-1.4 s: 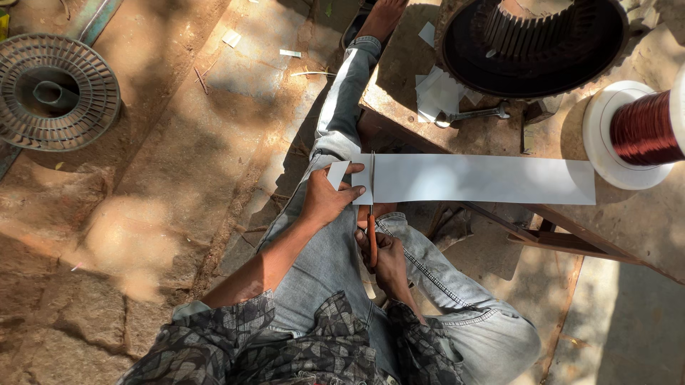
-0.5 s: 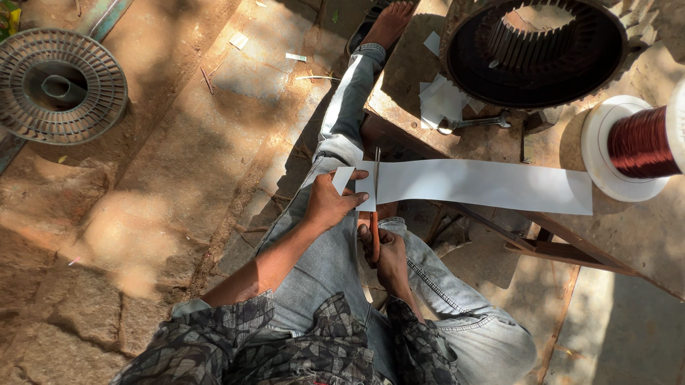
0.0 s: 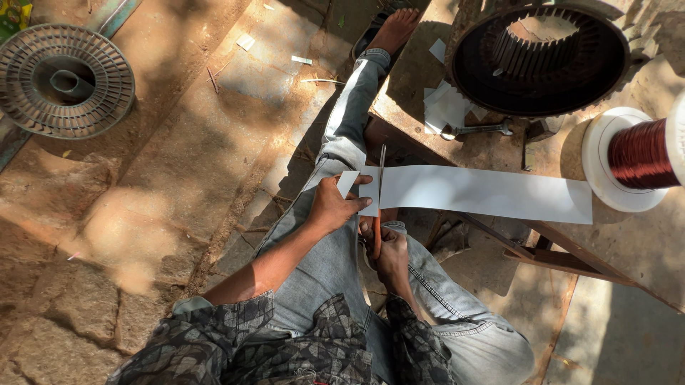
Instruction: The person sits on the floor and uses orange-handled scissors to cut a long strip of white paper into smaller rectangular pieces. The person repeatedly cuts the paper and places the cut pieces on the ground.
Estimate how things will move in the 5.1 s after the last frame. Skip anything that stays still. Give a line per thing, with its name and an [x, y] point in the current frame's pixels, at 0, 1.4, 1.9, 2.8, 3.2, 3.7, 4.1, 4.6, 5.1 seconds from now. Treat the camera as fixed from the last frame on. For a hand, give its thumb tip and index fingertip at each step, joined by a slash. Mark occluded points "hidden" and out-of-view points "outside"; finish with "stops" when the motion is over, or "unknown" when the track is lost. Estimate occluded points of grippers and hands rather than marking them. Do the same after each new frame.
orange-handled scissors: [378, 214] [518, 235] [516, 225] [441, 223] [425, 218] [402, 224] [520, 265] [588, 289] [541, 275]
long white paper strip: [478, 191] [527, 196] [540, 194] [482, 191] [484, 196] [434, 196] [436, 204] [448, 200] [519, 275]
small white paper template: [347, 183] [420, 64] [443, 47] [378, 198] [381, 200] [385, 190] [375, 191] [438, 239] [470, 264]
cut white paper rectangle: [369, 191] [431, 107] [463, 88] hidden hidden hidden hidden hidden hidden
left hand: [369, 202]/[368, 181] [436, 91]/[422, 85] [443, 72]/[433, 77] [379, 189]/[378, 187] [385, 187]/[385, 184] [387, 180]/[384, 185] [381, 179]/[376, 181] [446, 228]/[437, 226] [486, 251]/[485, 250]
right hand: [363, 225]/[371, 250] [525, 235]/[496, 213] [514, 221]/[497, 211] [427, 211]/[430, 213] [415, 202]/[414, 201] [399, 206]/[398, 203] [523, 241]/[519, 234] [566, 265]/[540, 264] [548, 266]/[534, 255]

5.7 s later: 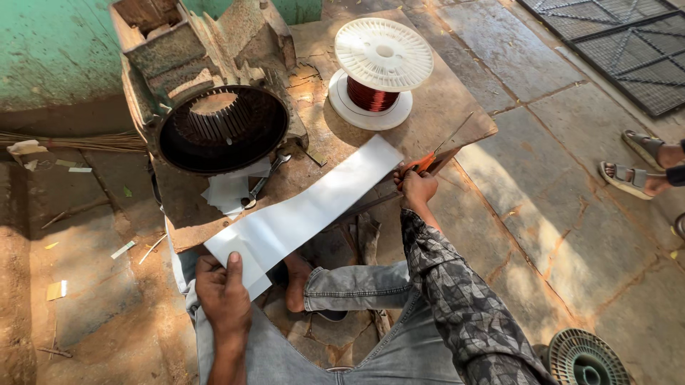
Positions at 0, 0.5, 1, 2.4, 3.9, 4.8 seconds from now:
orange-handled scissors: [430, 158] [348, 159] [360, 148] [352, 141] [269, 264] [268, 265]
long white paper strip: [308, 210] [301, 209] [299, 205] [291, 212] [298, 213] [300, 213]
small white paper template: [244, 267] [245, 265] [236, 267] [237, 277] [232, 282] [233, 283]
left hand: [234, 254]/[231, 256] [236, 251]/[232, 252] [232, 255]/[227, 260] [231, 265]/[226, 270] [223, 280]/[225, 280] [227, 280]/[228, 281]
right hand: [404, 163]/[403, 167] [353, 168]/[368, 156] [360, 167]/[379, 152] [351, 164]/[369, 140] [247, 294]/[256, 290] [246, 296]/[255, 291]

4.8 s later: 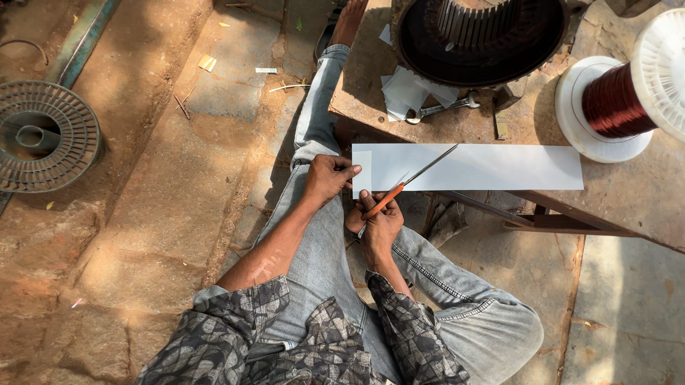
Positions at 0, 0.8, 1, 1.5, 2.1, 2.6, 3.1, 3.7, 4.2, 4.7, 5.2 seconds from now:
orange-handled scissors: [401, 186] [400, 186] [399, 186] [401, 208] [374, 231] [370, 226] [370, 225] [369, 224] [369, 220] stops
small white paper template: [362, 174] [362, 174] [362, 174] [360, 176] [359, 173] [358, 175] [358, 176] [357, 176] [358, 177] [328, 158] [336, 165]
left hand: [358, 168]/[356, 169] [357, 168]/[354, 168] [357, 168]/[355, 169] [356, 169]/[353, 169] [357, 168]/[353, 168] [356, 168]/[352, 170] [356, 169]/[352, 170] [355, 170]/[351, 172] [355, 171]/[352, 174] [350, 165]/[339, 167] [357, 178]/[355, 160]
right hand: [366, 194]/[373, 197] [365, 194]/[373, 196] [365, 194]/[373, 197] [382, 220]/[377, 222] [366, 251]/[367, 259] [360, 242]/[361, 253] [360, 242]/[361, 254] [359, 242]/[362, 256] [358, 237]/[363, 254] stops

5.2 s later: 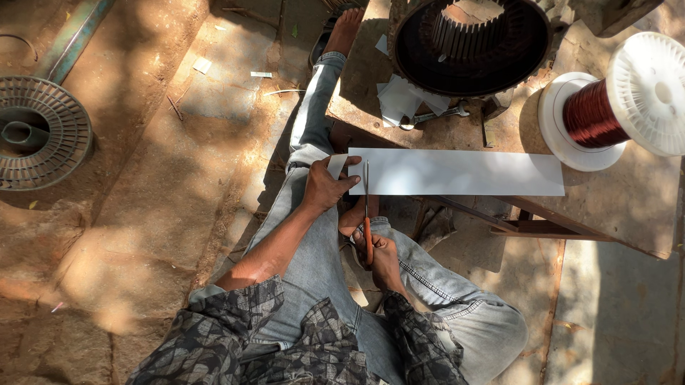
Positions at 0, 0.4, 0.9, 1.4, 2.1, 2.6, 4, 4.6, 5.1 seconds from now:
orange-handled scissors: [367, 218] [367, 217] [368, 212] [369, 209] [372, 205] [373, 205] [382, 205] [484, 238] [495, 222]
long white paper strip: [456, 172] [455, 173] [457, 174] [458, 175] [463, 178] [465, 178] [487, 180] [487, 180] [513, 190]
small white paper template: [336, 165] [336, 166] [337, 167] [338, 167] [343, 170] [343, 172] [347, 125] [349, 98] [351, 72]
cut white paper rectangle: hidden hidden hidden hidden [364, 179] [363, 180] [375, 139] [399, 96] [400, 91]
left hand: [357, 179]/[355, 161] [357, 180]/[356, 162] [359, 182]/[356, 163] [360, 184]/[358, 164] [363, 188]/[362, 168] [364, 189]/[361, 169] [369, 140]/[367, 128] [391, 80]/[377, 69] [368, 70]/[371, 83]
right hand: [357, 233]/[361, 251] [355, 233]/[362, 252] [358, 228]/[365, 247] [357, 224]/[367, 243] [362, 217]/[367, 235] [362, 216]/[368, 235] [370, 215]/[361, 226] [473, 224]/[452, 226] [471, 206]/[471, 206]

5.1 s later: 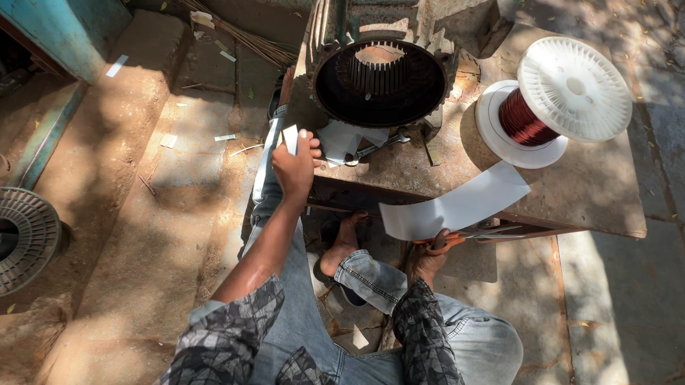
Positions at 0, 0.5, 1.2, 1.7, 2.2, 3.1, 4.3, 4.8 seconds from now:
orange-handled scissors: [460, 238] [425, 254] [423, 248] [438, 242] [510, 216] [486, 160] [478, 150] [474, 239]
long white paper strip: [458, 207] [427, 227] [426, 220] [431, 222] [425, 210] [410, 199] [402, 199] [415, 200]
small white paper template: [290, 139] [345, 252] [357, 254] [350, 239] [338, 229] [339, 218] [333, 218] [335, 225]
left hand: [304, 134]/[311, 143] [341, 242]/[346, 245] [358, 246]/[357, 243] [348, 228]/[346, 227] [339, 222]/[337, 224] [340, 211]/[336, 208] [332, 214]/[328, 208] [331, 217]/[331, 217]
right hand: [434, 228]/[436, 228] [400, 241]/[400, 235] [398, 233]/[393, 227] [416, 226]/[415, 224] [492, 204]/[488, 210] [474, 175]/[502, 173] [463, 173]/[496, 160] [455, 226]/[454, 236]

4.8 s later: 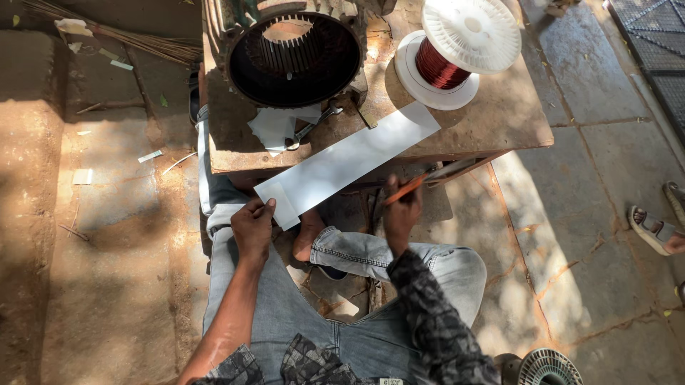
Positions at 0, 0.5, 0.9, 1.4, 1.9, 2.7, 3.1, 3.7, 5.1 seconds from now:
orange-handled scissors: [413, 184] [320, 208] [319, 207] [318, 203] [318, 203] [315, 204] [335, 249] [313, 250] [307, 245]
right hand: [393, 176]/[396, 187] [293, 227]/[299, 228] [293, 228]/[298, 228] [290, 219]/[297, 221] [291, 219]/[295, 221] [289, 219]/[294, 221] [333, 271]/[331, 281] [312, 271]/[323, 279] [304, 265]/[318, 275]

